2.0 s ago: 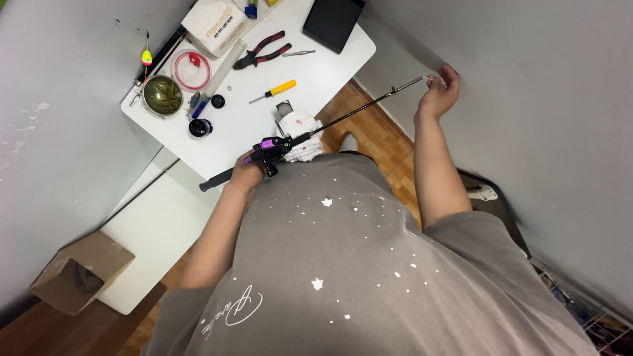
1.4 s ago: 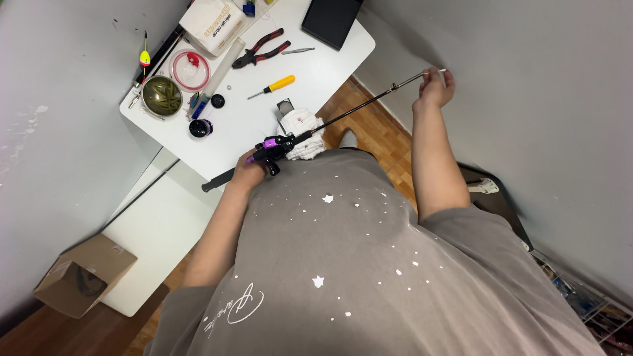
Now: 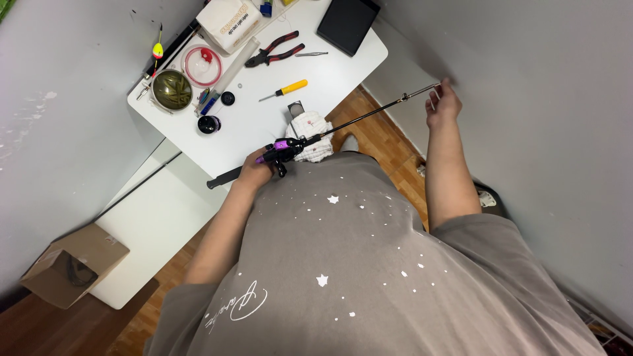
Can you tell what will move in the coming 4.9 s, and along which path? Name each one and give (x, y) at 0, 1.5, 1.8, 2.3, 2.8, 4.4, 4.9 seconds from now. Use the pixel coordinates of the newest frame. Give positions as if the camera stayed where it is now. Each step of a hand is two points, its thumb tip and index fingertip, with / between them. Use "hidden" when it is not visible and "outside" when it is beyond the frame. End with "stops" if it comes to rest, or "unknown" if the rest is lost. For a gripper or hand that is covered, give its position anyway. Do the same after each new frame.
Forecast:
black fishing rod with purple reel: (307, 142) (306, 142) (306, 141) (306, 140) (310, 138) (288, 147) (288, 147)
wooden cotton swab: (437, 92) (442, 85) (446, 86) (450, 87) (414, 101) hidden hidden
black reel spool: (209, 124) (209, 124) (209, 124) (209, 124) (209, 124) (209, 124) (217, 134)
left hand: (273, 162)/(275, 154) (273, 159)/(277, 151) (276, 159)/(278, 152) (274, 160)/(276, 151) (278, 157)/(273, 157) (234, 146)/(222, 133) (232, 142)/(211, 124)
right hand: (446, 78)/(441, 83) (455, 78)/(446, 83) (461, 81)/(451, 87) (469, 88)/(457, 91) (429, 84)/(421, 84) (554, 190)/(575, 182) unknown

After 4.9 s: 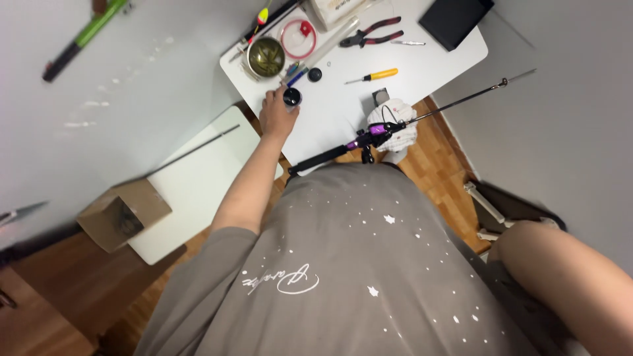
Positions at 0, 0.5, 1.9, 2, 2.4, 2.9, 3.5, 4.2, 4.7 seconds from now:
wooden cotton swab: hidden hidden (454, 117) (450, 116) (443, 116) (442, 117) (444, 118) (392, 89) (393, 94)
small metal bearing: (328, 63) (328, 63) hidden hidden hidden hidden hidden (368, 77) (376, 90)
left hand: (298, 109)/(283, 86) (294, 106)/(283, 86) (312, 70)/(313, 63) (313, 70)/(315, 68) (322, 72)/(322, 71) (324, 70)/(321, 66) (328, 80)/(324, 72) (363, 83)/(364, 74) (374, 96)/(374, 82)

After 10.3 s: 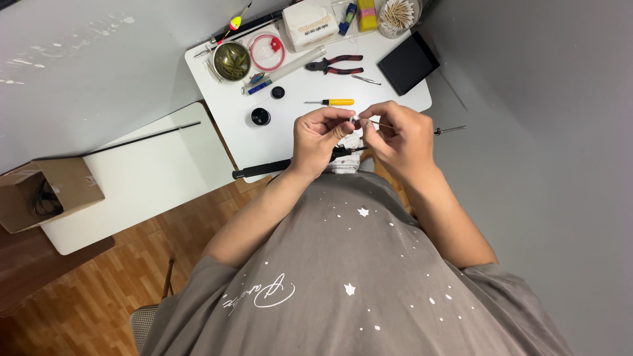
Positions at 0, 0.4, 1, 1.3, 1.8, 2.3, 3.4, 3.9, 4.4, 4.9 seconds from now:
wooden cotton swab: (374, 123) (375, 121) (386, 122) (382, 128) (377, 127) (377, 126) (380, 131) (396, 118) (376, 122) (375, 122)
right hand: (365, 124)/(368, 116) (367, 124)/(368, 118) (378, 118)/(379, 115) (372, 126)/(373, 121) (370, 126)/(371, 120) (371, 126)/(373, 121) (371, 126)/(374, 120) (385, 118)/(390, 118) (384, 120)/(394, 120) (379, 125)/(384, 127)

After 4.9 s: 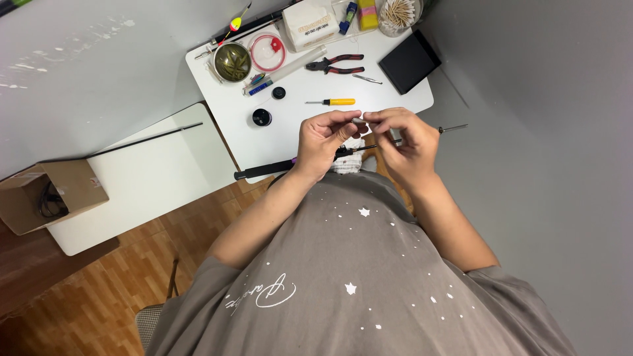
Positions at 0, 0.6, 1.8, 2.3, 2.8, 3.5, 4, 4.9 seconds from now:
left hand: (354, 127)/(359, 115) (353, 127)/(360, 115) (357, 131)/(364, 120) (354, 132)/(361, 122) (353, 132)/(359, 121) (355, 136)/(354, 124) stops

